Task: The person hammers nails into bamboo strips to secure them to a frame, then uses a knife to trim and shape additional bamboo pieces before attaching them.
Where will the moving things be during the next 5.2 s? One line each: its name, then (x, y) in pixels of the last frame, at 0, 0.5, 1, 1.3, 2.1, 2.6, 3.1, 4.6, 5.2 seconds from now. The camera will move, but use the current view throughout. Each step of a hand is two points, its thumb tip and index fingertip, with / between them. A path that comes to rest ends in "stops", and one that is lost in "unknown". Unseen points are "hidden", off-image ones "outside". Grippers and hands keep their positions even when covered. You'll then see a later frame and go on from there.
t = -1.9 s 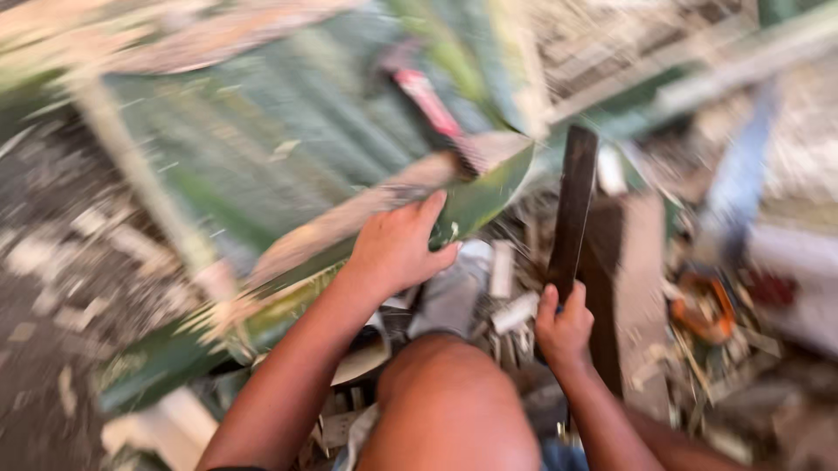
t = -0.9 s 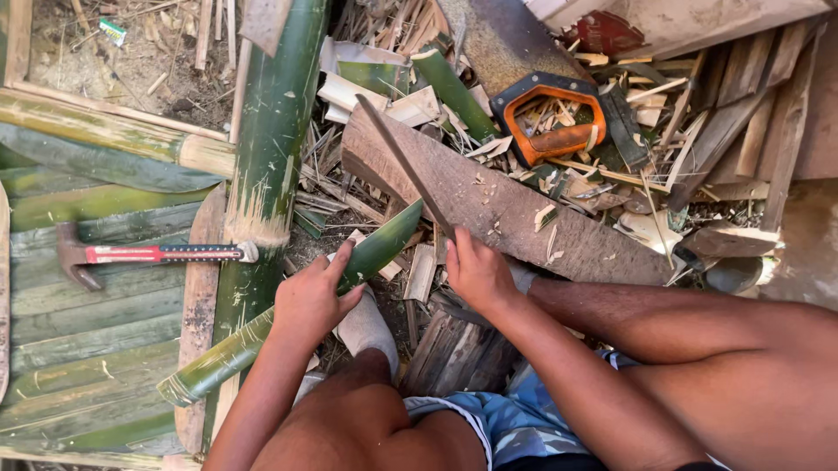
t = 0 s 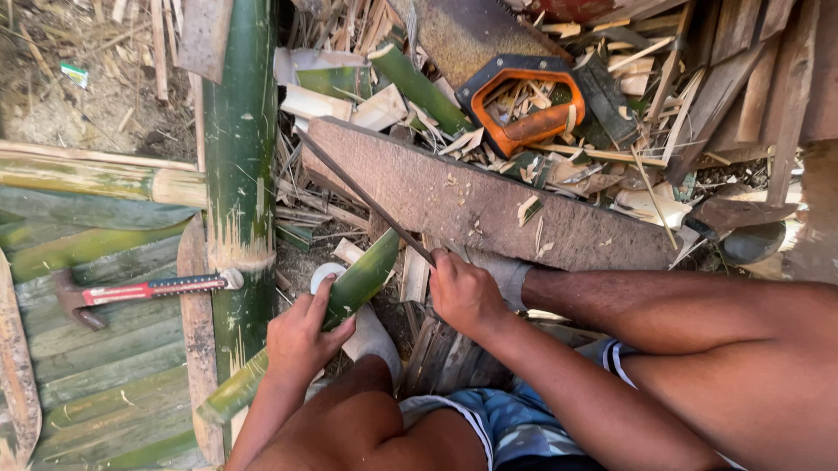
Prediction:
green bamboo strip with pointed tip: (304, 330) (303, 312) (237, 359) (197, 430) (175, 457) (175, 457) (166, 467) (169, 457) (160, 461)
machete with blue handle: (377, 209) (386, 190) (372, 206) (310, 258) (273, 281) (255, 318) (216, 365) (215, 409) (328, 287)
left hand: (352, 314)/(332, 271) (354, 310)/(333, 270) (290, 332)/(238, 292) (165, 398)/(114, 423) (138, 447)/outside (134, 449)/outside (123, 455)/outside (129, 445)/outside (119, 447)/outside
right hand: (432, 270)/(436, 252) (432, 267)/(444, 262) (406, 254)/(418, 245) (359, 267)/(360, 255) (315, 277)/(314, 268) (286, 316)/(287, 306) (229, 352)/(217, 346) (196, 392)/(189, 393) (211, 291)/(193, 285)

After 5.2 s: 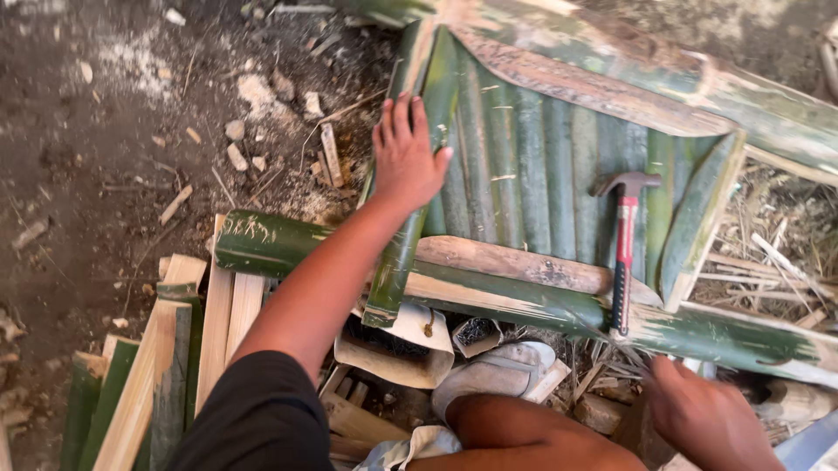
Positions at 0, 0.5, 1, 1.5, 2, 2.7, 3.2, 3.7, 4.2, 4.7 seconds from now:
green bamboo strip with pointed tip: (414, 183) (533, 234) (669, 452) (625, 442) (707, 398) outside outside (648, 459) (588, 421) (593, 432)
machete with blue handle: (613, 464) outside outside outside outside outside outside outside outside outside
left hand: (448, 152)/(414, 101) (512, 238)/(553, 230) outside/(702, 450) (595, 446)/(634, 424) (655, 411)/(652, 374) outside outside outside/(631, 439) (583, 432)/(597, 402) (566, 442)/(588, 411)
right hand: (648, 387)/(660, 377) outside outside outside outside outside outside outside outside outside

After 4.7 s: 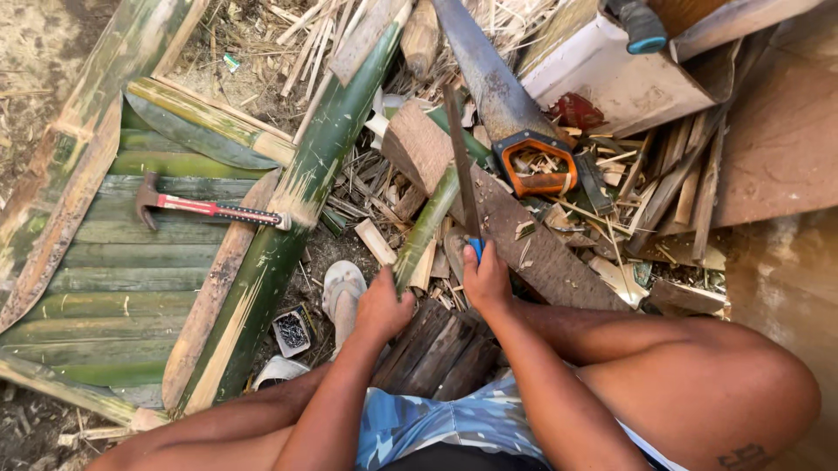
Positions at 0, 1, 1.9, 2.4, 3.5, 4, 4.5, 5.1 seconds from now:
green bamboo strip with pointed tip: (406, 262) (415, 259) (398, 241) (400, 242) (325, 209) (320, 170) stops
machete with blue handle: (466, 183) (449, 183) (432, 196) (432, 201) (445, 173) (431, 200) (440, 205) (538, 135)
left hand: (408, 293)/(387, 265) (413, 285)/(401, 290) (389, 272)/(382, 267) (391, 277)/(383, 269) (328, 224)/(333, 211) (339, 172)/(336, 176) (337, 175)/(338, 179) (337, 174)/(339, 172)
right hand: (468, 247)/(480, 248) (457, 255)/(469, 234) (437, 234)/(450, 234) (437, 234)/(454, 221) (472, 250)/(481, 237) (454, 255)/(463, 244) (451, 244)/(461, 241) (467, 242)/(474, 232)

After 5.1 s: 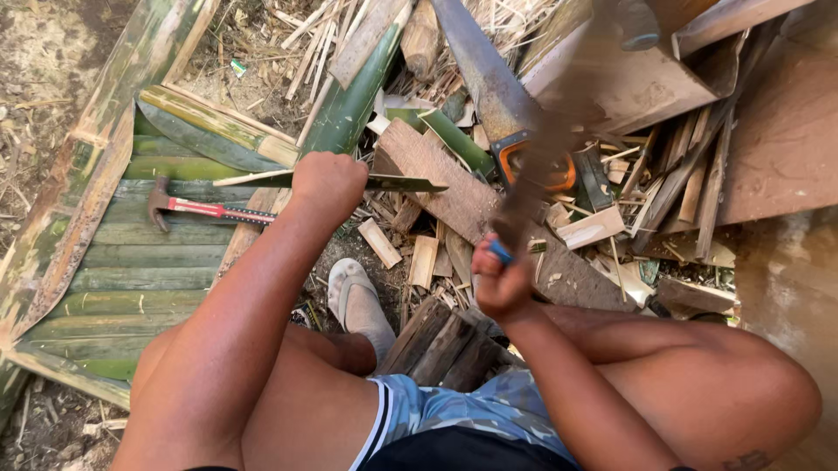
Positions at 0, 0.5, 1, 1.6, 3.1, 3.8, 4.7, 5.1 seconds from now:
green bamboo strip with pointed tip: (331, 179) (332, 184) (331, 187) (327, 177) (314, 190) (354, 164) (377, 136) (396, 136)
machete with blue handle: (550, 144) (618, 151) (577, 126) (437, 189) (434, 197) (442, 210) (454, 186) (474, 187)
left hand: (346, 184)/(348, 181) (344, 183)/(349, 184) (340, 189)/(344, 187) (342, 181)/(344, 180) (315, 195)/(305, 176) (344, 146)/(359, 139) (341, 87)/(340, 84) (373, 76)/(374, 79)
right hand: (477, 252)/(484, 242) (478, 256)/(480, 259) (475, 255)/(476, 250) (460, 249)/(474, 247) (454, 254)/(470, 252) (466, 276)/(482, 269) (477, 264)/(486, 251) (484, 258)/(494, 258)

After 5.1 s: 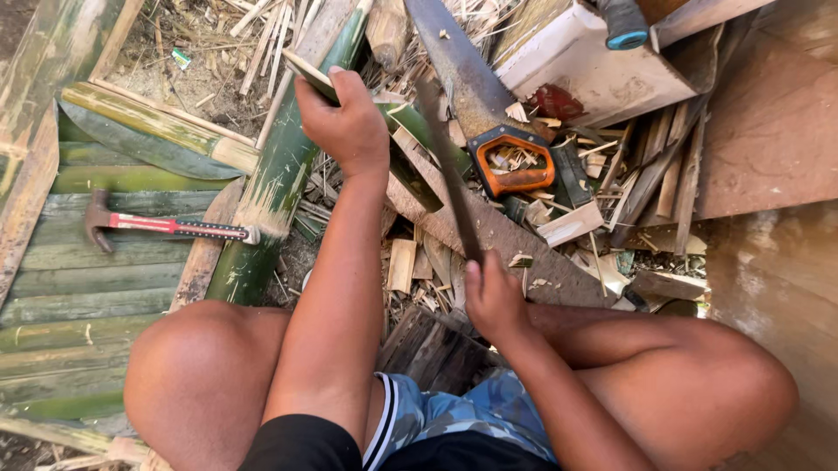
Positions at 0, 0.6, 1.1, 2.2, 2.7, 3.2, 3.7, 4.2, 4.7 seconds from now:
green bamboo strip with pointed tip: (367, 133) (372, 123) (367, 115) (357, 143) (341, 133) (338, 133) (329, 141) (327, 151) (319, 159)
machete with blue handle: (453, 183) (441, 192) (440, 188) (473, 149) (427, 192) (427, 198) (426, 198) (428, 206) (435, 200)
left hand: (336, 66)/(336, 68) (372, 62)/(354, 65) (368, 68)/(349, 67) (363, 118)/(335, 110) (349, 119)/(311, 103) (346, 110)/(308, 101) (321, 110)/(291, 109) (313, 112)/(281, 112) (295, 119)/(279, 131)
right hand: (468, 258)/(477, 257) (459, 251)/(466, 248) (462, 253)/(470, 255) (482, 268)/(484, 271) (452, 267)/(461, 269) (448, 256)/(457, 260) (445, 257)/(455, 250) (448, 257)/(457, 256) (454, 256)/(464, 257)

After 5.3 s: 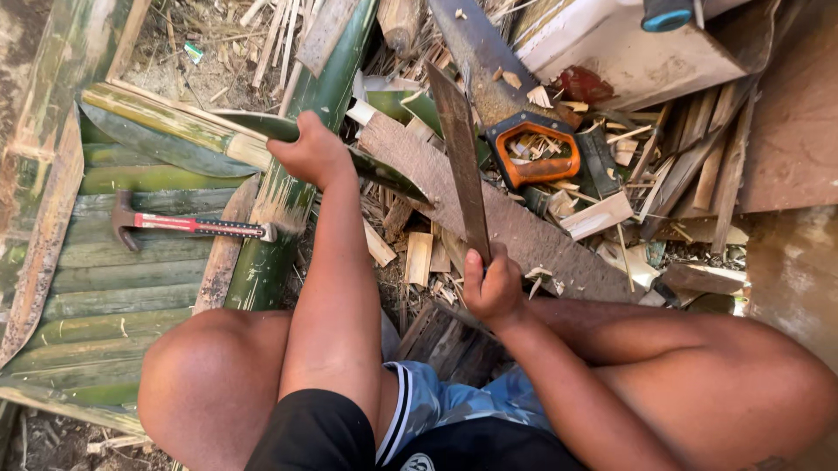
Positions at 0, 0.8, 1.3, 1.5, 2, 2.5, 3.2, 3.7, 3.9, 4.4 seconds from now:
green bamboo strip with pointed tip: (327, 152) (308, 152) (330, 248) (324, 253) (305, 224) (302, 228) outside (150, 400) (127, 392) (133, 389)
machete with blue handle: (465, 177) (430, 195) (418, 177) (412, 174) (423, 186) (401, 178) (469, 159) (442, 99) stops
left hand: (302, 120)/(291, 127) (269, 114)/(260, 125) (331, 260)/(320, 231) (323, 267)/(315, 240) (291, 244)/(282, 221) (295, 245)/(287, 222) outside (114, 387)/(104, 396) (133, 382)/(91, 409) (127, 374)/(95, 392)
right hand: (470, 260)/(474, 254) (449, 251)/(459, 254) (439, 234)/(450, 231) (429, 244)/(443, 248) (440, 238)/(449, 237) (422, 234)/(435, 239) (485, 203)/(511, 183) (346, 260)/(333, 244) (265, 295)/(252, 285) (249, 308)/(238, 302)

